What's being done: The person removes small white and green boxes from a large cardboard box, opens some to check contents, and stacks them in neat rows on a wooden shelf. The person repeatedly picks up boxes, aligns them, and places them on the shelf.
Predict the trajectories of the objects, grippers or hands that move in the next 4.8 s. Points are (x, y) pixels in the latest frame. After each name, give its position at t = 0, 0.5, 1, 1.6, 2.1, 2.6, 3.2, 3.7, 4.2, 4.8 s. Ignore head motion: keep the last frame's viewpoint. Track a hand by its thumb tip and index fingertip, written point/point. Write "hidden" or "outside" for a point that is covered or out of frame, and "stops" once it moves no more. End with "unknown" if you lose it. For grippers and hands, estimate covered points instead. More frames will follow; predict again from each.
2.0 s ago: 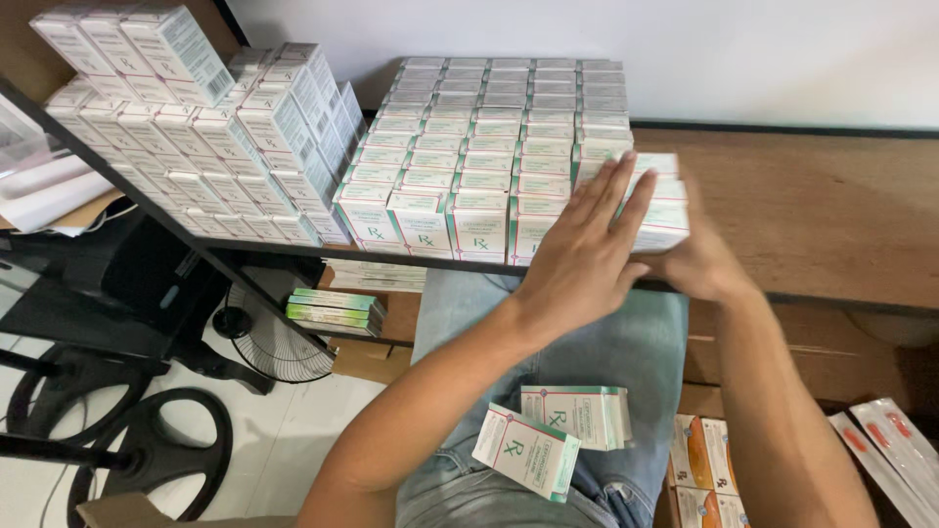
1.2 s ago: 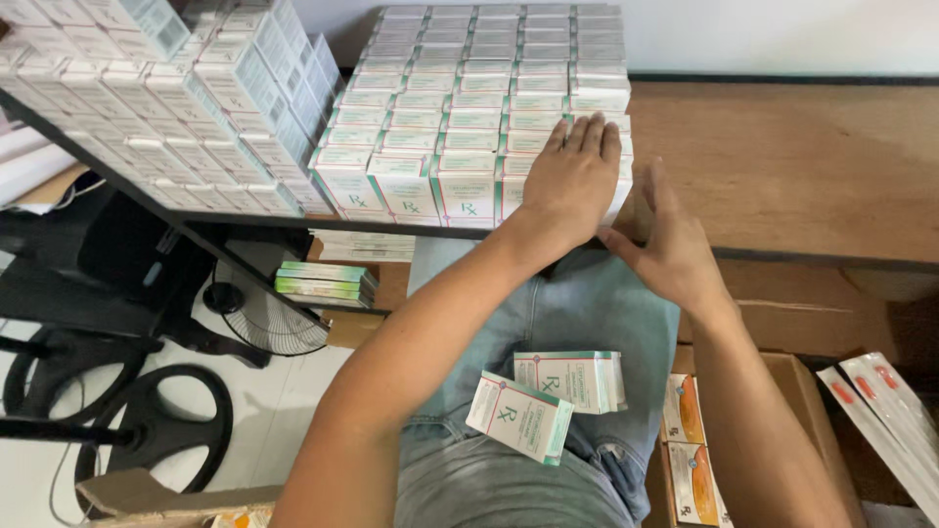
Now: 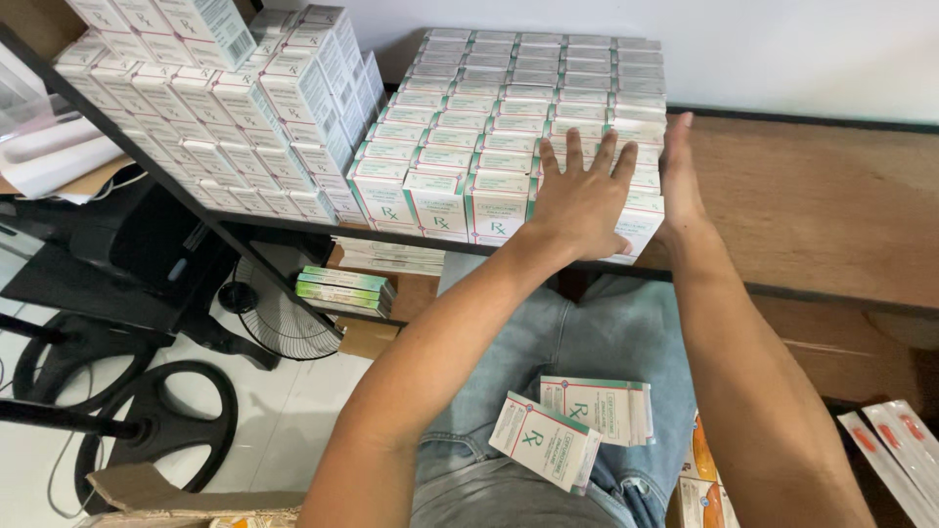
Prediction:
bunch of white and green Rx boxes: (640, 211) (641, 203) (642, 189) (643, 190) (636, 189) (635, 207) (619, 203) stops
three white and green Rx boxes: (572, 425) (572, 425) (572, 425) (572, 425) (572, 425) (572, 425) (582, 399) (594, 416) (587, 428) (589, 428)
left hand: (621, 256)/(628, 145) (616, 224)/(627, 141) (620, 187)/(630, 123) (622, 188)/(636, 124) (613, 192)/(628, 122) (641, 260)/(646, 132) (547, 432)/(564, 358) (561, 448)/(576, 380) (578, 433)/(567, 356) (569, 411)/(560, 375)
right hand: (691, 121)/(624, 117) (719, 76)/(679, 81) (705, 63)/(645, 72) (689, 62)/(641, 66) (672, 58)/(649, 58) (766, 174)/(777, 149) (596, 440)/(623, 368) (600, 465)/(620, 379) (605, 469)/(613, 390) (601, 459)/(615, 375)

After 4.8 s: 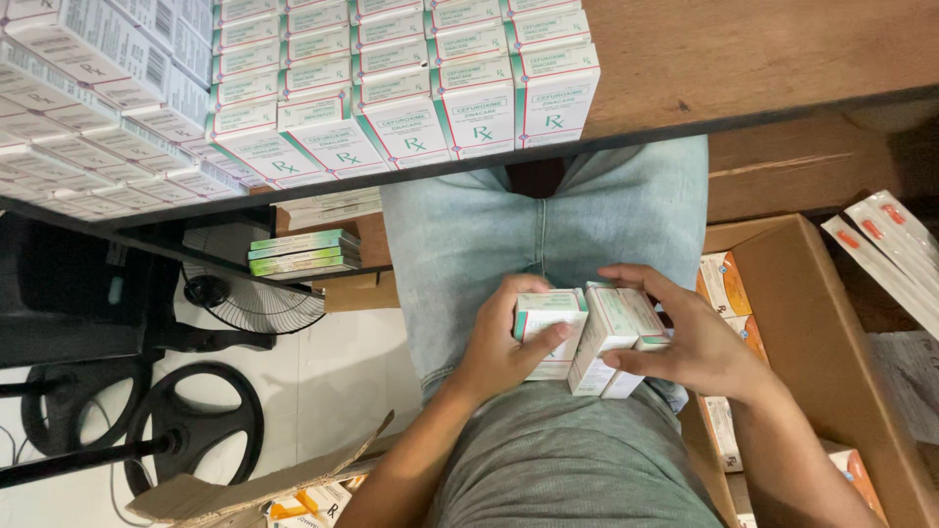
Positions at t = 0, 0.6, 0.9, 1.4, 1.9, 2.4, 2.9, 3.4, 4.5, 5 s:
three white and green Rx boxes: (590, 339) (577, 350) (588, 353) (597, 333) (610, 334) (630, 340) (640, 355) (621, 350) (622, 358) (621, 360)
left hand: (565, 330)/(545, 294) (531, 372)/(563, 318) (564, 372)/(560, 283) (565, 328)/(535, 276) (575, 328)/(564, 298) (623, 380)/(608, 282) (630, 375)/(616, 299) stops
right hand: (610, 367)/(603, 275) (592, 384)/(597, 286) (647, 382)/(600, 281) (621, 352)/(614, 274) (638, 352)/(623, 286) (630, 345)/(635, 268) (669, 43)/(664, 17) outside outside outside

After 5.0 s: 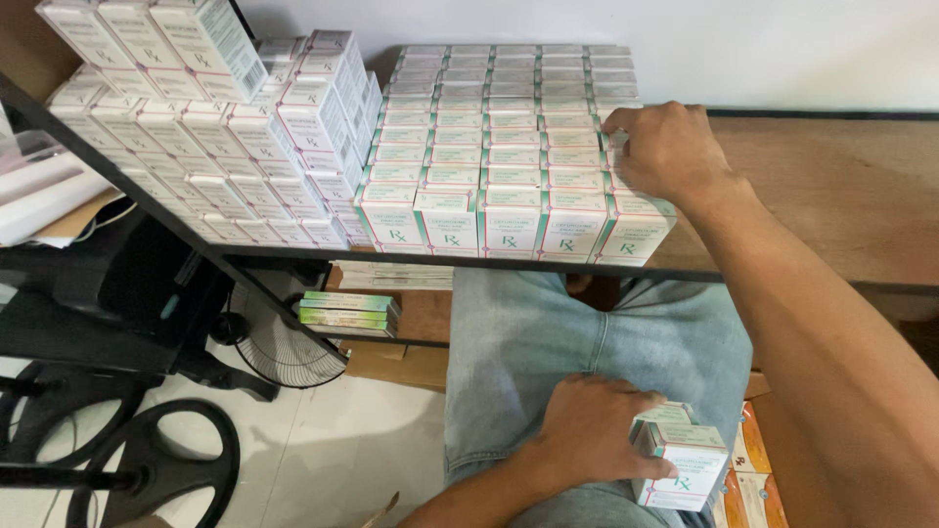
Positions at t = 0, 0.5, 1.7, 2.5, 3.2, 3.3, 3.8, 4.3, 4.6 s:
three white and green Rx boxes: (675, 455) (669, 462) (620, 295) (677, 265) (648, 307) (646, 311) (650, 323) (651, 307) (636, 300)
left hand: (670, 483)/(660, 406) (664, 487)/(657, 408) (615, 289)/(583, 230) (631, 312)/(572, 213) (642, 350)/(604, 214) (637, 354)/(601, 221) (638, 294)/(657, 217) (639, 327)/(626, 241) (627, 306)/(614, 227)
right hand: (630, 151)/(610, 130) (638, 138)/(600, 122) (686, 339)/(664, 276) (705, 364)/(699, 300) (686, 382)/(661, 330) (680, 386)/(657, 335) (657, 380)/(682, 295) (678, 361)/(687, 277) (692, 341)/(684, 277)

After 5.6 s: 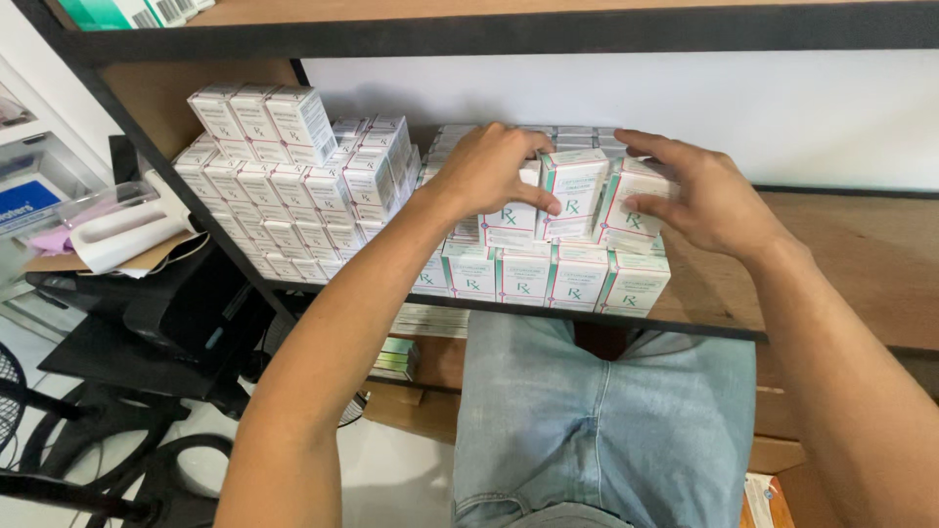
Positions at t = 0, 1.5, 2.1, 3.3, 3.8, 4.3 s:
three white and green Rx boxes: (572, 195) (515, 101) hidden hidden hidden hidden
left hand: (552, 215)/(547, 161) (486, 88)/(475, 55) (459, 117)/(443, 96) unknown
right hand: (629, 205)/(624, 135) (544, 84)/(546, 51) (549, 114)/(549, 88) (510, 141)/(512, 119) (434, 214)/(444, 187) (431, 202)/(428, 178)

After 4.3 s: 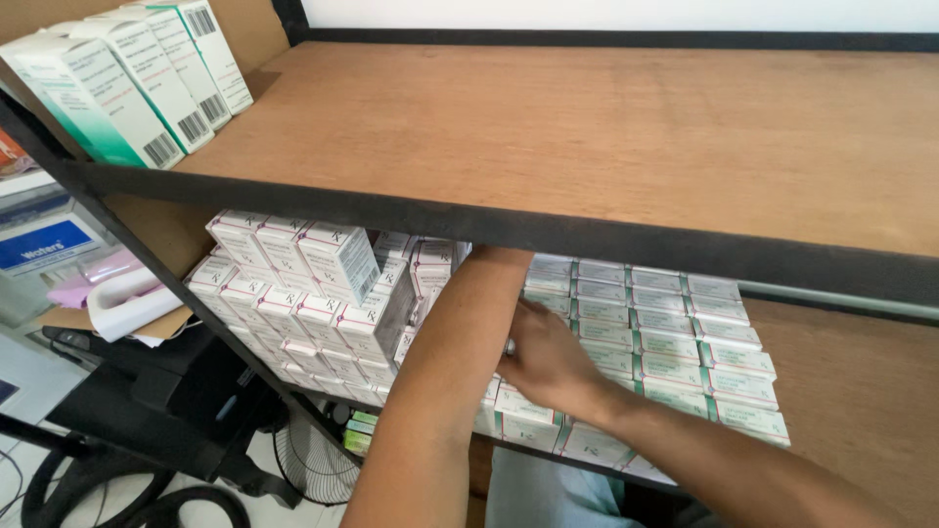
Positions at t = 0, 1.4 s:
right hand: (485, 353)/(483, 316) (476, 360)/(475, 298)

